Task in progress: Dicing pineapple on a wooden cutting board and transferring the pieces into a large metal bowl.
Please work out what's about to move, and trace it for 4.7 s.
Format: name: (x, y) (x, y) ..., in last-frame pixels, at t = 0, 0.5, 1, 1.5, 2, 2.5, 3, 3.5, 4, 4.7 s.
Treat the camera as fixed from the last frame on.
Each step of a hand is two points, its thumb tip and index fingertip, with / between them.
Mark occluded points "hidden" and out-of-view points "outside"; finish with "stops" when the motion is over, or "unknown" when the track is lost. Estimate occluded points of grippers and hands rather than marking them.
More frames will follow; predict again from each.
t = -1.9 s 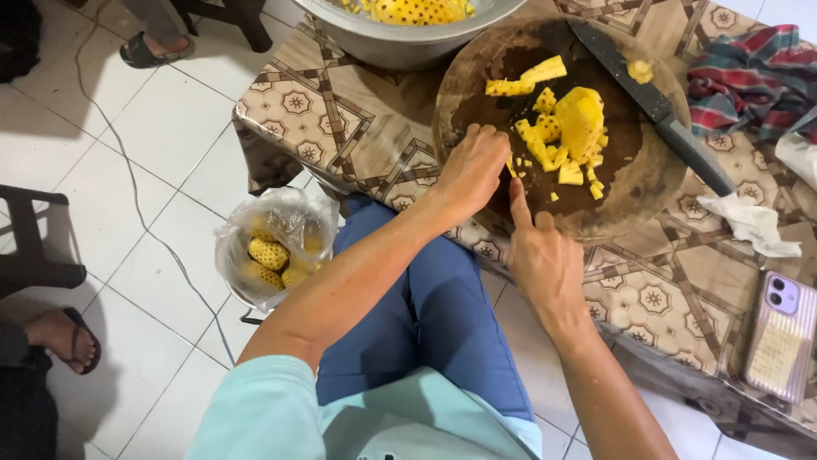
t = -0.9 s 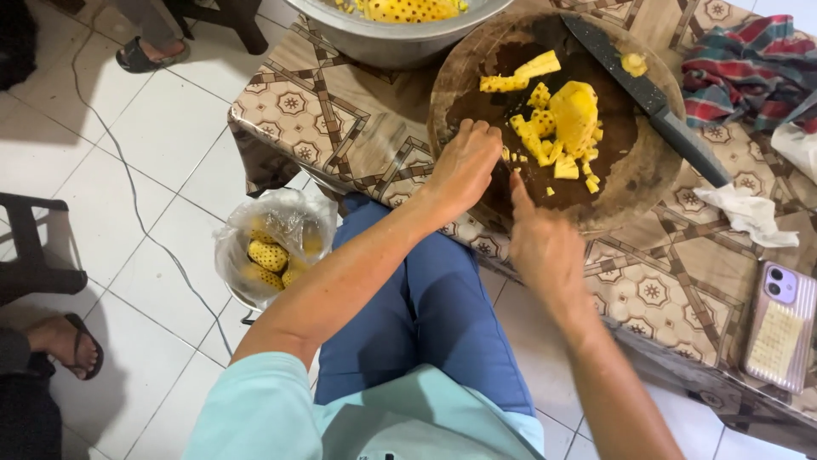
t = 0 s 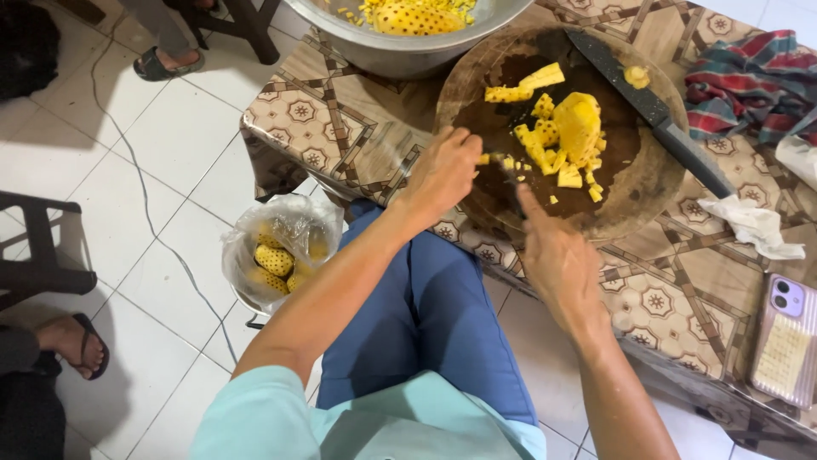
small kitchen knife with dark handle: (513, 179) (513, 184) (510, 184) (509, 181) (507, 181) (505, 175) (508, 171) (507, 171) (502, 174) (494, 169)
thin pineapple strip: (484, 158) hidden hidden hidden (501, 161) stops
left hand: (475, 168)/(474, 159) (484, 165)/(490, 162) (484, 173)/(492, 160) (487, 178)/(494, 156) (480, 173)/(489, 154) (474, 173)/(485, 158) (471, 173)/(480, 161) (470, 171)/(479, 160) (472, 178)/(478, 158) (467, 179)/(472, 156)
right hand: (537, 227)/(522, 194) (533, 242)/(521, 196) (529, 241)/(517, 194) (530, 235)/(516, 193) (523, 230)/(511, 189) (524, 222)/(510, 184) (530, 217)/(514, 179) (532, 214)/(519, 179) (524, 221)/(510, 181) (511, 212)/(497, 171)

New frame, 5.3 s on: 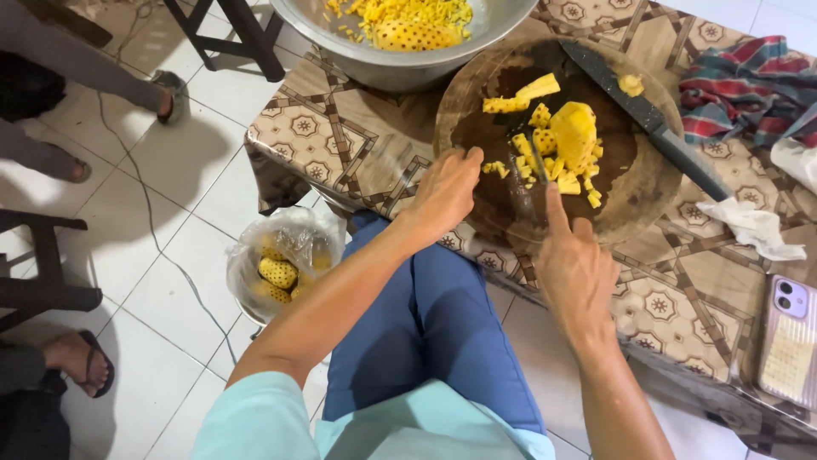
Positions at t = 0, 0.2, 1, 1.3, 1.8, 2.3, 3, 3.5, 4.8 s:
small kitchen knife with dark handle: (541, 169) (529, 175) (525, 214) (509, 204) (530, 179) (528, 183) (522, 189) (516, 188) (508, 185)
narrow pineapple wedge: hidden (513, 148) (517, 159) (512, 146) (503, 157) (521, 157) (517, 155) (515, 154) (509, 164)
left hand: (468, 187)/(471, 172) (485, 182)/(495, 160) (483, 161)/(505, 152) (491, 148)/(510, 143) (492, 171)/(498, 156) (497, 175)/(505, 161) (493, 192)/(503, 164) (492, 191)/(499, 163) (490, 185)/(494, 164)
right hand: (564, 237)/(554, 187) (547, 239)/(537, 193) (549, 284)/(544, 237) (535, 253)/(517, 217) (556, 240)/(546, 199) (539, 235)/(530, 194) (541, 243)/(534, 199) (536, 242)/(522, 199) (528, 240)/(516, 201)

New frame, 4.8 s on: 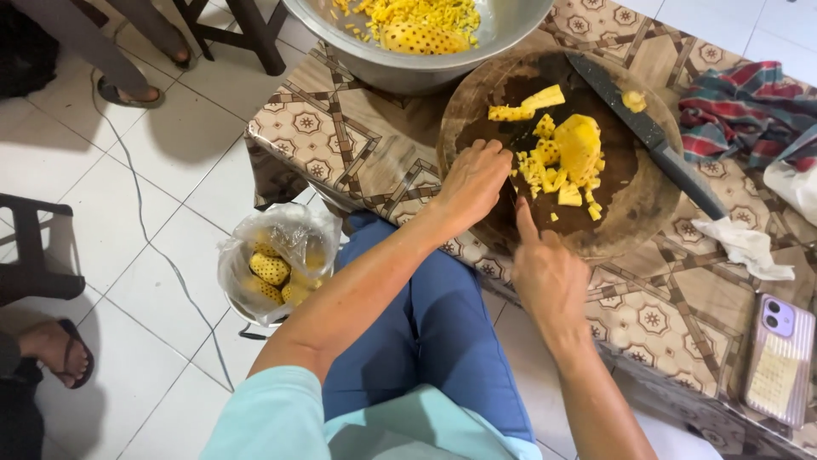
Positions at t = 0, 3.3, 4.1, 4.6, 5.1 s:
small kitchen knife with dark handle: (516, 192) (526, 196) (555, 191) (556, 186) (539, 192)
narrow pineapple wedge: (514, 171) hidden (546, 174) stops
right hand: (533, 248)/(522, 208) (543, 249)/(535, 198) (564, 250)/(557, 207) (581, 258)/(574, 207) (552, 250)/(548, 201)

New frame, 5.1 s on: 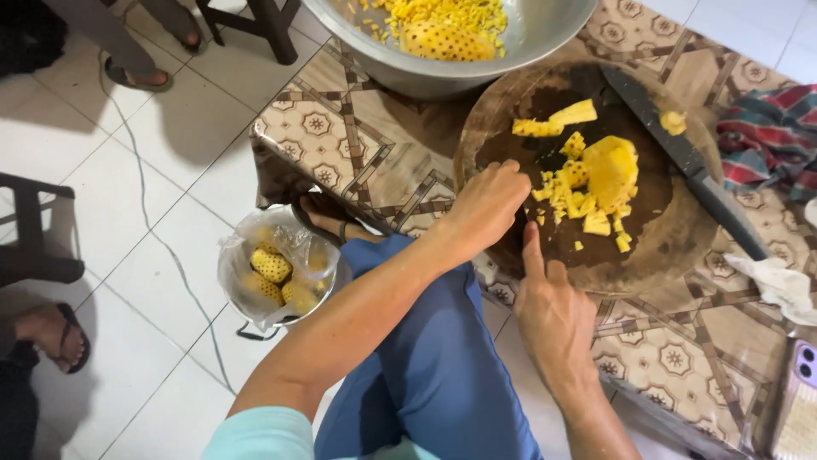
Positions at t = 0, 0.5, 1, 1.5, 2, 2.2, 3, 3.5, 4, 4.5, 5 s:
small kitchen knife with dark handle: (527, 216) (531, 219) (535, 224) (539, 226) (537, 222) (528, 217) (536, 219) (551, 241) (554, 234) (539, 227) (560, 251)
narrow pineapple wedge: (537, 194) (542, 194) (540, 194) (541, 194) (533, 195) (531, 197) (527, 181) (527, 186) (528, 192) hidden hidden
left hand: (493, 195)/(505, 209) (510, 206)/(519, 199) (503, 208)/(512, 203) (499, 212)/(513, 195) (494, 212)/(508, 196) (497, 212)/(511, 195) (499, 195)/(509, 191) (512, 201)/(519, 195) (507, 203)/(514, 196) (503, 207)/(516, 198) (526, 190)/(537, 182)
right hand: (537, 278)/(535, 226) (540, 280)/(534, 228) (554, 283)/(545, 242) (558, 289)/(549, 239) (559, 286)/(547, 238) (540, 279)/(531, 226) (554, 282)/(543, 234) (567, 290)/(560, 247) (572, 297)/(563, 253) (560, 288)/(547, 243) (578, 308)/(569, 262)

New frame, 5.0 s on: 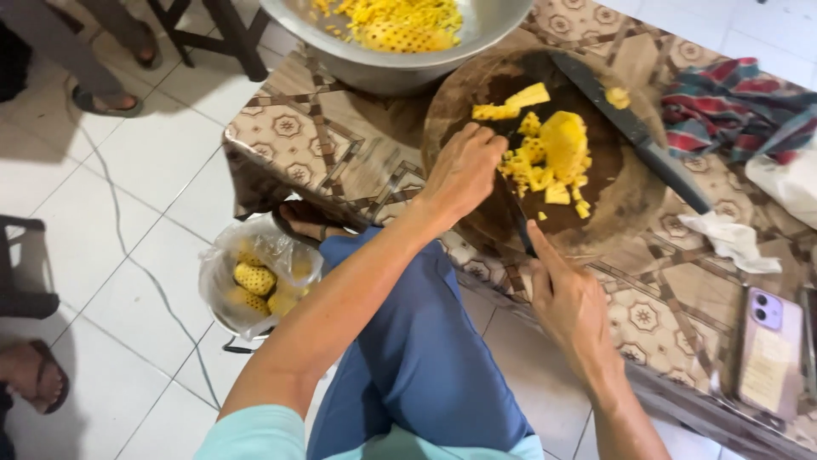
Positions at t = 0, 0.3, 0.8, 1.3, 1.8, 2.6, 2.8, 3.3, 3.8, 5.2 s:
small kitchen knife with dark handle: (517, 215) (518, 222) (525, 189) (508, 189) (501, 189) (501, 185) (496, 179) (510, 202) (512, 196) (495, 206)
short pineapple slice: hidden hidden (507, 146) (483, 169) (482, 173) (490, 175) (492, 176) (497, 177) (494, 185) hidden
left hand: (486, 168)/(494, 159) (557, 179)/(553, 174) (519, 145)/(507, 146) (478, 180)/(474, 165) (465, 182)/(472, 176) (479, 166)/(480, 168) (474, 168)/(473, 171) (467, 179)/(489, 162) (477, 181)/(483, 170) (477, 178)/(478, 181)
right hand: (538, 265)/(526, 224) (531, 271)/(517, 228) (534, 229)/(530, 202) (529, 246)/(519, 208) (530, 237)/(515, 208) (530, 236)/(512, 196) (519, 227)/(502, 187) (543, 255)/(519, 219) (543, 251)/(525, 218) (515, 259)/(507, 214)

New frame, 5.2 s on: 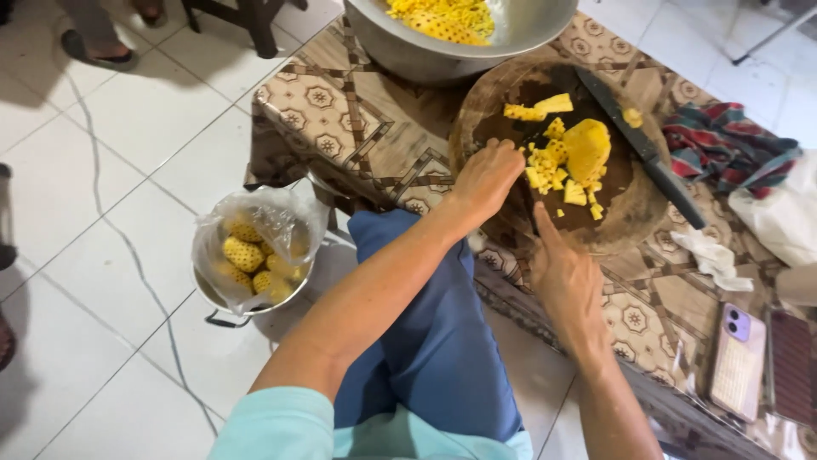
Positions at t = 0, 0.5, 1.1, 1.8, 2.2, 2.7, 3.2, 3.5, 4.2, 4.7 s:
small kitchen knife with dark handle: (531, 197) (518, 198) (523, 195) (556, 195) (578, 201) (591, 210) (512, 196) (557, 187) (547, 187) (543, 188)
left hand: (504, 173)/(506, 177) (512, 174)/(512, 176) (495, 185)/(504, 174) (524, 185)/(528, 175) (524, 177)/(539, 178) (531, 184)/(549, 174) (535, 121)/(540, 104) (520, 176)/(532, 157) (512, 175)/(520, 172) (508, 184)/(516, 178)
right hand: (545, 247)/(541, 205) (524, 248)/(521, 207) (540, 245)/(528, 204) (572, 248)/(567, 208) (593, 259)/(595, 215) (597, 268)/(608, 228) (530, 244)/(526, 204) (569, 230)/(564, 198) (559, 242)/(553, 200) (553, 243)/(546, 200)

